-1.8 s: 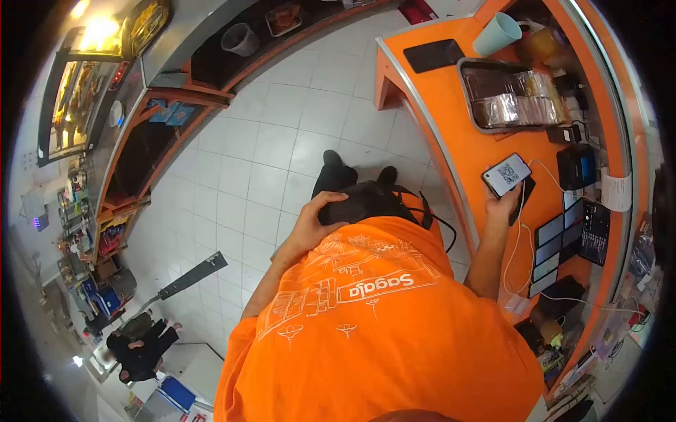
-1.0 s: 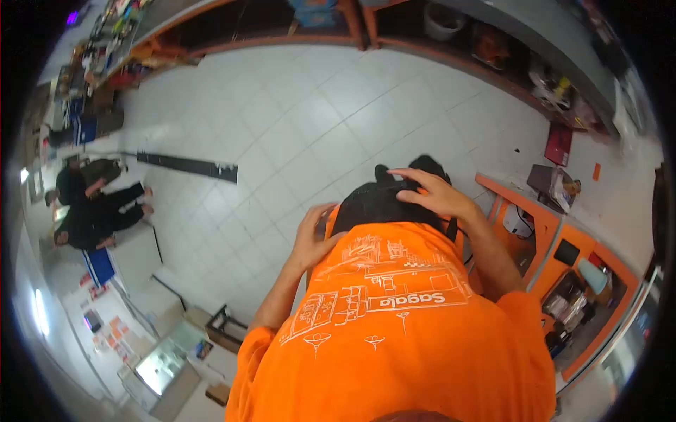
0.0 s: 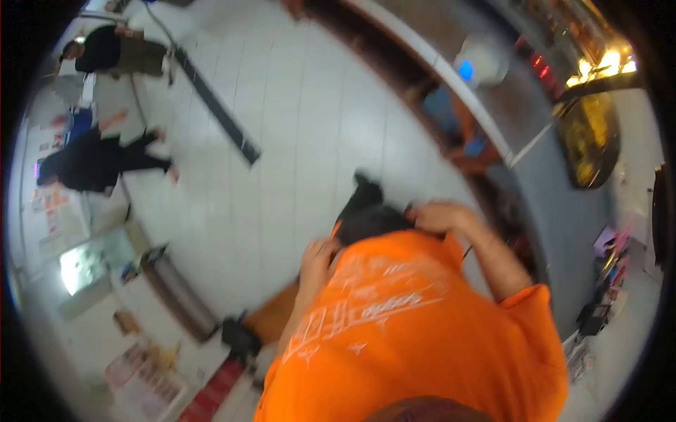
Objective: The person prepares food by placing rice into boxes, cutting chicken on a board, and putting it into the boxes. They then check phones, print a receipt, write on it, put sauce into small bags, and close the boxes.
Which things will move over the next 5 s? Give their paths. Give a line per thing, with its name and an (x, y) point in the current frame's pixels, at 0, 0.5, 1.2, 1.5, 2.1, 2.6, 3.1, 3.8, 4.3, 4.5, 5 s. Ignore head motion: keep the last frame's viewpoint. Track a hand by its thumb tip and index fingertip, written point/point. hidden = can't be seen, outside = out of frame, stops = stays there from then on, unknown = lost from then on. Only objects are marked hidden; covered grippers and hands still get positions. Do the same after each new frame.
left hand: (342, 253)/(340, 248) (318, 136)/(334, 121) (245, 12)/(248, 17) outside outside outside outside outside unknown
right hand: (419, 233)/(415, 230) (375, 135)/(383, 132) (255, 11)/(257, 20) outside outside outside outside outside unknown

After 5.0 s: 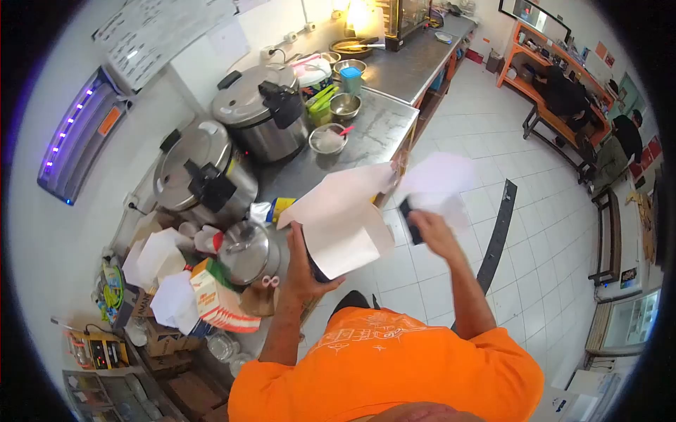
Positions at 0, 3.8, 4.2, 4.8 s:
white and navy takeaway box: (338, 227) (359, 124) (359, 124) (365, 122)
white and navy takeaway box: (435, 200) (377, 101) (377, 101) (382, 112)
steel rice cooker lid: (256, 95) hidden (214, 80) (256, 93)
wrapped rice ball: hidden hidden (290, 74) (375, 122)
wrapped rice ball: hidden hidden (307, 90) (383, 140)

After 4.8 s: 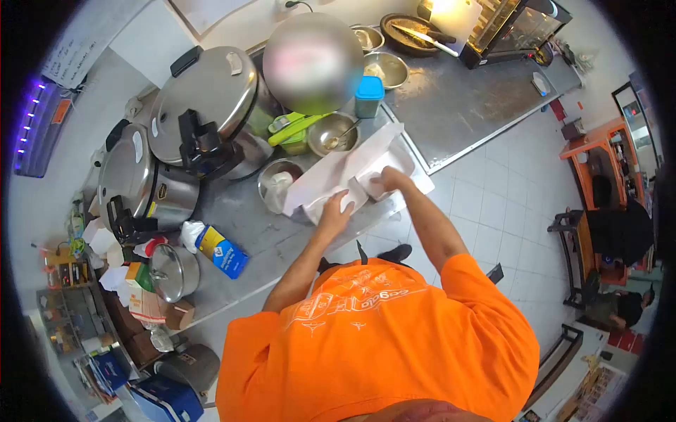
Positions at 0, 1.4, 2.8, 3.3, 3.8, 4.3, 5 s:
white and navy takeaway box: (330, 196) (493, 69) stops
white and navy takeaway box: (380, 169) (506, 75) (513, 66) stops
wrapped rice ball: (344, 200) (493, 75) stops
wrapped rice ball: (373, 186) (515, 70) stops
left hand: (353, 204)/(346, 192) (497, 87)/(493, 87) (284, 191)/(278, 197) (447, 74)/(447, 67) (522, 68)/(521, 65) (529, 74)/(526, 71) (467, 125)/(458, 121)
right hand: (370, 186)/(382, 183) (530, 107)/(528, 104) (436, 106)/(431, 108) (436, 66)/(425, 65) (510, 45)/(500, 44) (508, 40)/(491, 44) outside

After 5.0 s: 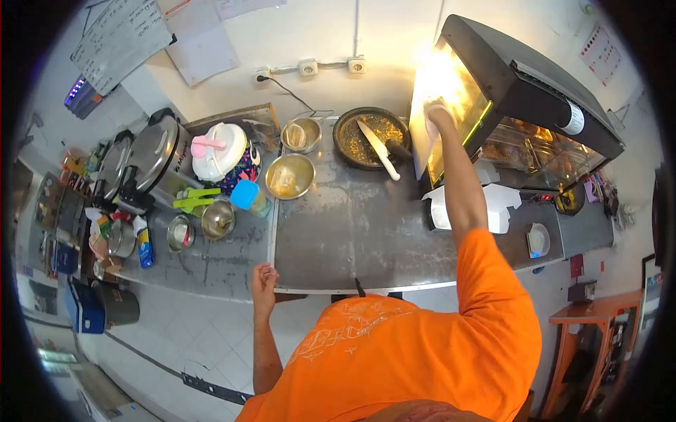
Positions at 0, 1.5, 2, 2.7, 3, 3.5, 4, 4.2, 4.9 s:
white cutting board: (423, 121) (377, 250) stops
white-handled knife: (378, 148) (378, 148) (378, 148) (378, 148) (378, 148) (378, 148) (378, 148) (375, 142) (383, 261)
fried chicken piece: hidden hidden hidden hidden hidden (544, 143) (386, 262) stops
food warmer sliding glass door: (512, 151) (513, 152) (543, 169) (569, 164) stops
left hand: (275, 273)/(269, 265) (296, 270)/(294, 265) (432, 274)/(427, 264) (426, 334)/(425, 320) (429, 333)/(430, 316) (429, 335)/(429, 313) (374, 350)/(371, 329) (349, 351)/(342, 330) (392, 229)/(388, 221)
right hand: (427, 102)/(426, 102) (473, 169)/(477, 171) (512, 163)/(515, 164) (535, 117)/(537, 117) (536, 111)/(537, 112) (550, 144)/(544, 137) (391, 253)/(390, 247) (382, 161)/(385, 153) (389, 274)/(393, 269)

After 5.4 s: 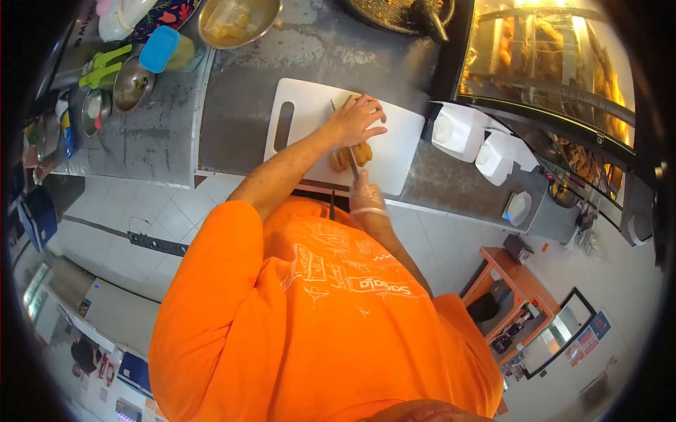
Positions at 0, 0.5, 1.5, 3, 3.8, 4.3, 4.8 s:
white-handled knife: (350, 153) hidden hidden (384, 135) stops
fried chicken piece: (352, 156) (352, 156) (344, 145) (318, 111) (484, 151) hidden hidden
left hand: (383, 132)/(382, 121) (386, 125)/(388, 113) (415, 117)/(411, 106) (330, 110)/(325, 99) (328, 122)/(329, 112) unknown
right hand: (351, 182)/(357, 175) (348, 195)/(359, 174) (388, 171)/(389, 163) (324, 140)/(332, 130) (503, 184)/(508, 183) unknown

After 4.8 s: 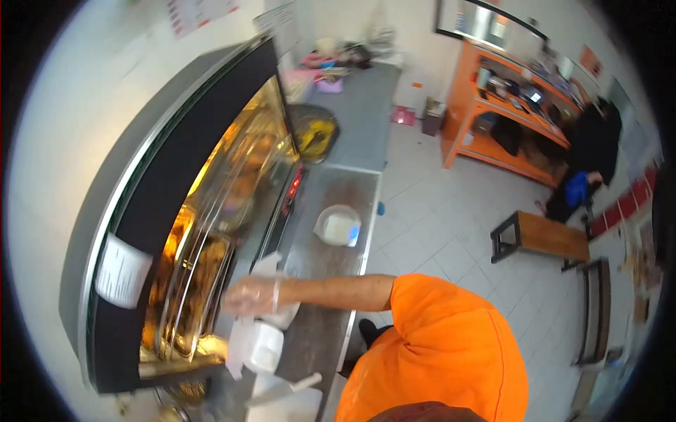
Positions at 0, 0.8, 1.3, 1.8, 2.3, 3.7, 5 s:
white-handled knife: (285, 390) (285, 390) (285, 390) (285, 390) (271, 386) (289, 408) (266, 390)
fried chicken piece: hidden hidden (180, 203) (265, 398) (286, 411) stops

